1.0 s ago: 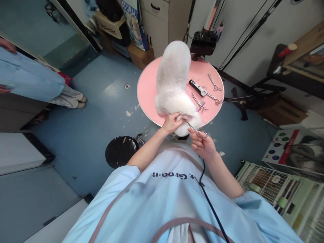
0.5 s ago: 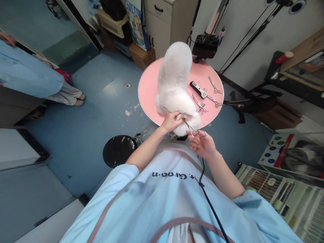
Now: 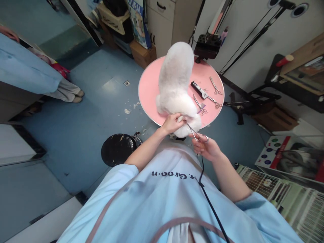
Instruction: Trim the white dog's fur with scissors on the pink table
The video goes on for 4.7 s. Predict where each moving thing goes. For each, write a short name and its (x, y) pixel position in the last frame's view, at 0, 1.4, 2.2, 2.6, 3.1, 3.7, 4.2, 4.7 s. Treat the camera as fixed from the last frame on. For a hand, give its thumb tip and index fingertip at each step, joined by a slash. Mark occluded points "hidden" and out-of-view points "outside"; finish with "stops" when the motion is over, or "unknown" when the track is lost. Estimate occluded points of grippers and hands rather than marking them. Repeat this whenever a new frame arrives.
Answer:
small silver scissors: (193, 132) (192, 132) (191, 130) (189, 128) (189, 127) (187, 126) (187, 126) (194, 131)
left hand: (184, 121)/(184, 120) (184, 122)/(185, 119) (184, 121)/(184, 118) (180, 120)/(183, 116) (177, 120)/(182, 114) (177, 120)/(182, 114) (177, 118)/(181, 111) (174, 118)/(177, 112)
right hand: (199, 138)/(191, 136) (199, 138)/(191, 138) (193, 137)/(188, 134) (197, 132)/(187, 133) (196, 129)/(186, 131) (196, 126)/(185, 130) (194, 127)/(184, 128) (207, 139)/(191, 136)

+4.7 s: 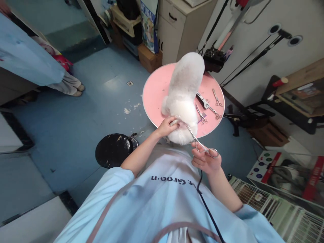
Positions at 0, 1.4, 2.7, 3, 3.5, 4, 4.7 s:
small silver scissors: (197, 141) (226, 178) (243, 202) (244, 203) (242, 201) (226, 185) (186, 153)
fluffy white dog: (183, 97) (169, 96) stops
left hand: (177, 125)/(181, 120) (199, 163)/(196, 157) (235, 186)/(234, 185) (235, 188)/(236, 187) (233, 185)/(233, 184) (218, 169)/(215, 170) (172, 154)/(171, 151)
right hand: (210, 151)/(194, 146) (251, 195)/(223, 186) (242, 212)/(232, 192) (242, 214)/(232, 193) (240, 211)/(232, 192) (227, 196)/(219, 179) (189, 160)/(188, 147)

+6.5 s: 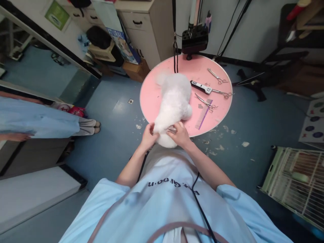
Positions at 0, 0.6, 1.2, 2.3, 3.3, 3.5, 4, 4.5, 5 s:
small silver scissors: (172, 130) (180, 144) (174, 131) (168, 143) (168, 142) (168, 142) (167, 142) (167, 142) (171, 140)
fluffy white dog: (172, 108) (171, 108) (169, 107) (174, 103) stops
left hand: (160, 132)/(157, 126) (171, 132)/(169, 129) (163, 140)/(167, 137) (174, 127)/(170, 123) stops
right hand: (167, 132)/(170, 127) (176, 141)/(177, 139) (166, 132)/(168, 129) (171, 150)/(164, 147) (164, 147)/(165, 141) (165, 148)/(165, 143) (162, 149)/(163, 143) (162, 149)/(163, 143) (166, 149)/(168, 144)

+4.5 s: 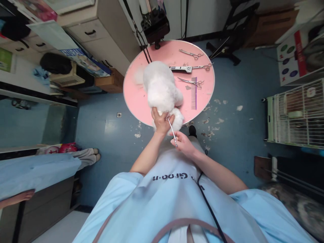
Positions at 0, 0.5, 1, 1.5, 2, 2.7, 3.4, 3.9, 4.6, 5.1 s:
small silver scissors: (173, 132) (176, 129) (176, 127) (176, 128) (177, 129) (176, 128) (173, 130) (174, 129) (177, 125) (176, 125)
right hand: (171, 141)/(170, 135) (175, 139)/(174, 134) (176, 138)/(175, 134) (179, 132)/(176, 132) (178, 134)/(174, 133) (174, 135)/(173, 131) (172, 140)/(173, 135) (176, 140)/(175, 136) (179, 137)/(178, 134) (179, 136)/(179, 134)

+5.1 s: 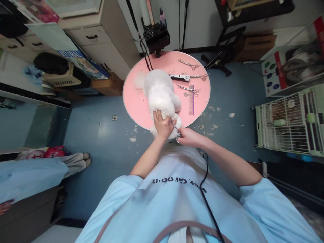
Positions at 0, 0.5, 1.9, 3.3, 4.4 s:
right hand: (179, 139)/(179, 138) (179, 139)/(179, 137) (179, 132)/(175, 133) (175, 137)/(172, 136) (173, 132)/(170, 132)

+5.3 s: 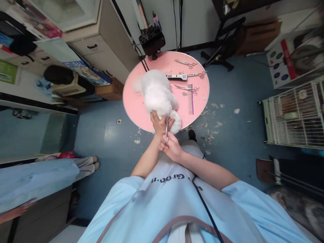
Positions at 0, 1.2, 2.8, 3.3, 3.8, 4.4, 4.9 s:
small silver scissors: (167, 131) (168, 132) (159, 107) (161, 109) (178, 116) stops
left hand: (175, 121)/(166, 118) (173, 120)/(165, 117) (171, 115)/(163, 108) (172, 116)/(165, 110) (173, 116)/(168, 112) (177, 118)/(170, 114) (175, 119)/(169, 113)
right hand: (162, 137)/(163, 134) (164, 143)/(166, 136) (162, 108)/(163, 110) (167, 109)/(168, 111) (192, 123)/(183, 122) (191, 126)/(188, 129) (188, 127)/(182, 128)

